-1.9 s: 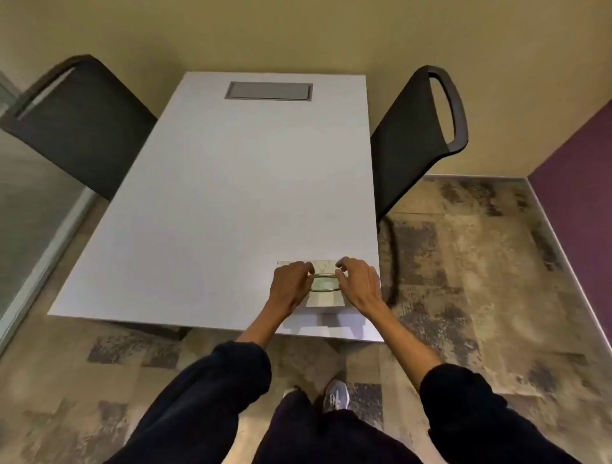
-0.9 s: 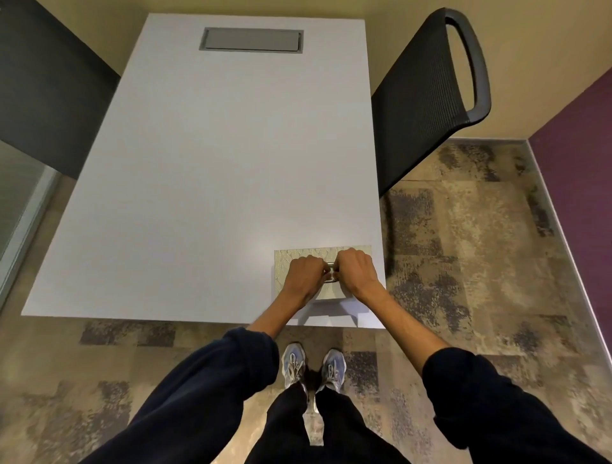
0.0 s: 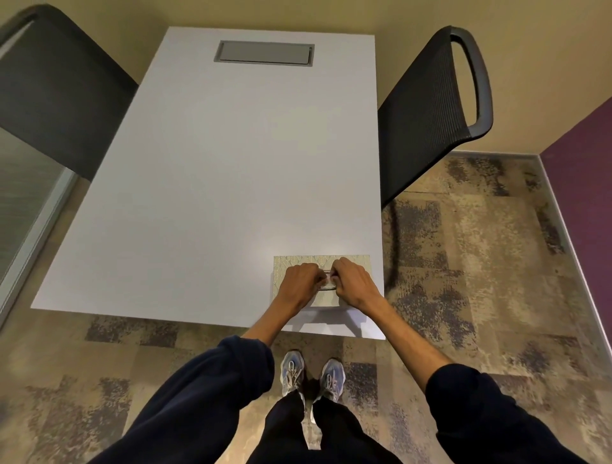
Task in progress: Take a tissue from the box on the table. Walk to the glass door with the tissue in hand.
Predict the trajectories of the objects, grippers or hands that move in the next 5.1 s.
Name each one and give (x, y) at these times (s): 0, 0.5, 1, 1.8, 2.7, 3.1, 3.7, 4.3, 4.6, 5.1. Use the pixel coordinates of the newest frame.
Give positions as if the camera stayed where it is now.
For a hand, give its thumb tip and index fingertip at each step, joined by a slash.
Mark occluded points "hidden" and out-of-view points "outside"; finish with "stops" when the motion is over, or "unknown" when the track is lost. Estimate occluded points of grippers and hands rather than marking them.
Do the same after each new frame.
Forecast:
white tissue: hidden hidden (328, 282) (336, 276) (369, 252) (447, 285) outside outside outside outside
left hand: (326, 275)/(323, 277) (326, 273)/(321, 275) (325, 274)/(319, 276) (334, 275)/(329, 271) (361, 250)/(358, 251) (439, 276)/(444, 274) outside outside outside outside
right hand: (339, 278)/(336, 277) (338, 277)/(337, 282) (338, 276)/(338, 279) (347, 264)/(346, 269) (375, 259)/(377, 251) (458, 292)/(459, 281) outside outside outside outside

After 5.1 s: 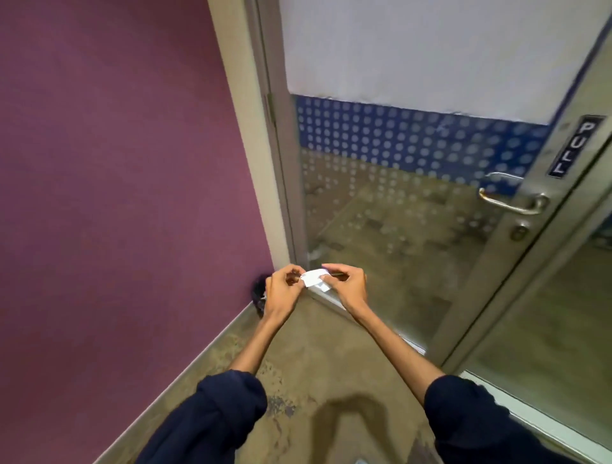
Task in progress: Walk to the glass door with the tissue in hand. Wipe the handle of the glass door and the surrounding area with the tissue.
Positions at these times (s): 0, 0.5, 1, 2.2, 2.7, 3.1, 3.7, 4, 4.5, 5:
white tissue: (316, 279) (429, 242) (495, 214) (584, 120) (575, 123) (568, 130) (545, 156) (544, 157) (552, 147) (561, 126)
left hand: (305, 281)/(305, 277) (417, 241)/(419, 239) (489, 215)/(491, 213) (530, 110)/(522, 80) stops
right hand: (326, 279)/(324, 268) (439, 245)/(439, 236) (492, 216)/(502, 209) (585, 129)/(589, 116) (589, 135)/(584, 115) (579, 143)/(576, 122) (554, 168)/(551, 149) (546, 166)/(549, 151) (565, 151)/(566, 136) (566, 136)/(573, 116)

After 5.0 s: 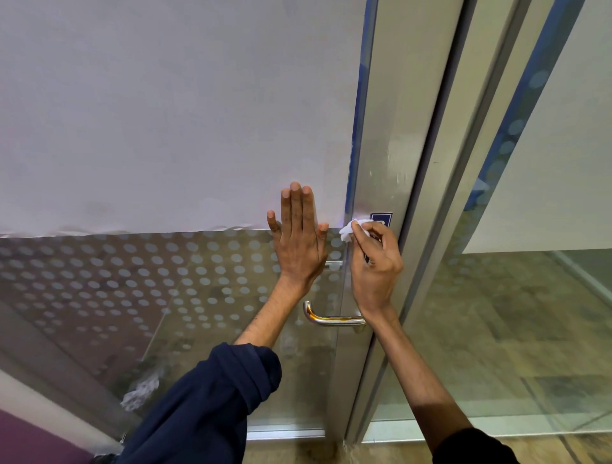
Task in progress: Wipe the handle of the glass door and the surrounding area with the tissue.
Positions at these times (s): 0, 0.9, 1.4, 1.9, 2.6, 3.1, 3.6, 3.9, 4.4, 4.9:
white tissue: (350, 230) (343, 268) (356, 247) (348, 236) (346, 233) (347, 253) (345, 268) (347, 231) (347, 247) (348, 251)
right hand: (359, 238)/(357, 218) (351, 276)/(342, 266) (370, 254)/(358, 244) (359, 242)/(348, 231) (359, 240)/(349, 225) (355, 259)/(348, 250) (350, 279)/(341, 265) (360, 234)/(361, 219) (351, 252)/(365, 247) (352, 253)/(367, 247)

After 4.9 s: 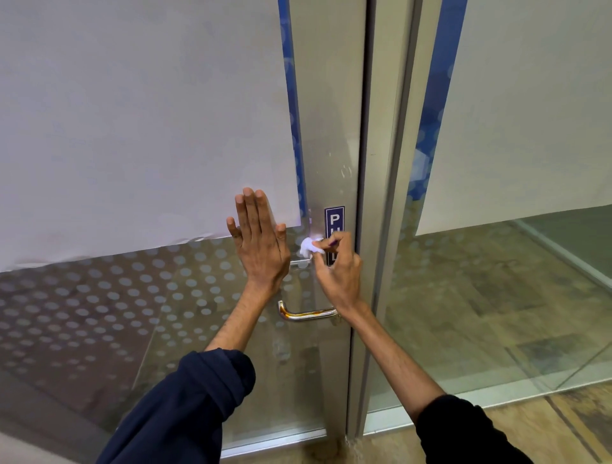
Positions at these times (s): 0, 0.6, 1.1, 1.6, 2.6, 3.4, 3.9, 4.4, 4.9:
white tissue: (310, 247) (312, 262) (312, 265) (342, 291) (317, 314) (283, 314) (336, 312) (329, 314) (282, 306)
right hand: (314, 249)/(326, 241) (322, 264)/(325, 256) (320, 267)/(320, 262) (347, 289)/(340, 281) (314, 311)/(314, 309) (280, 306)/(282, 302) (337, 309)/(327, 302) (329, 314)/(327, 306) (278, 301)/(287, 308)

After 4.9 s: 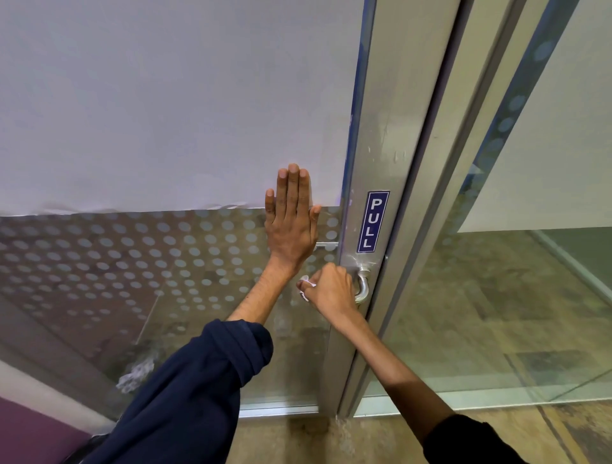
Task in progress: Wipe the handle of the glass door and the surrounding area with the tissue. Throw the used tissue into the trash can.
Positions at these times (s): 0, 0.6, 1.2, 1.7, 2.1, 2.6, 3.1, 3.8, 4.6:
white tissue: (305, 286) (327, 299) (356, 285) (346, 295) (327, 299) (270, 310) (147, 408) outside outside
left hand: (308, 198)/(289, 166) (307, 199)/(288, 165) (308, 199)/(289, 166) (308, 200)/(290, 167) (304, 213)/(298, 181) (253, 315)/(262, 303) (127, 418)/(136, 414) outside outside
right hand: (302, 281)/(310, 290) (316, 305)/(322, 291) (355, 285)/(354, 277) (345, 294)/(343, 290) (327, 300)/(323, 286) (280, 310)/(266, 291) (163, 395)/(159, 383) outside outside

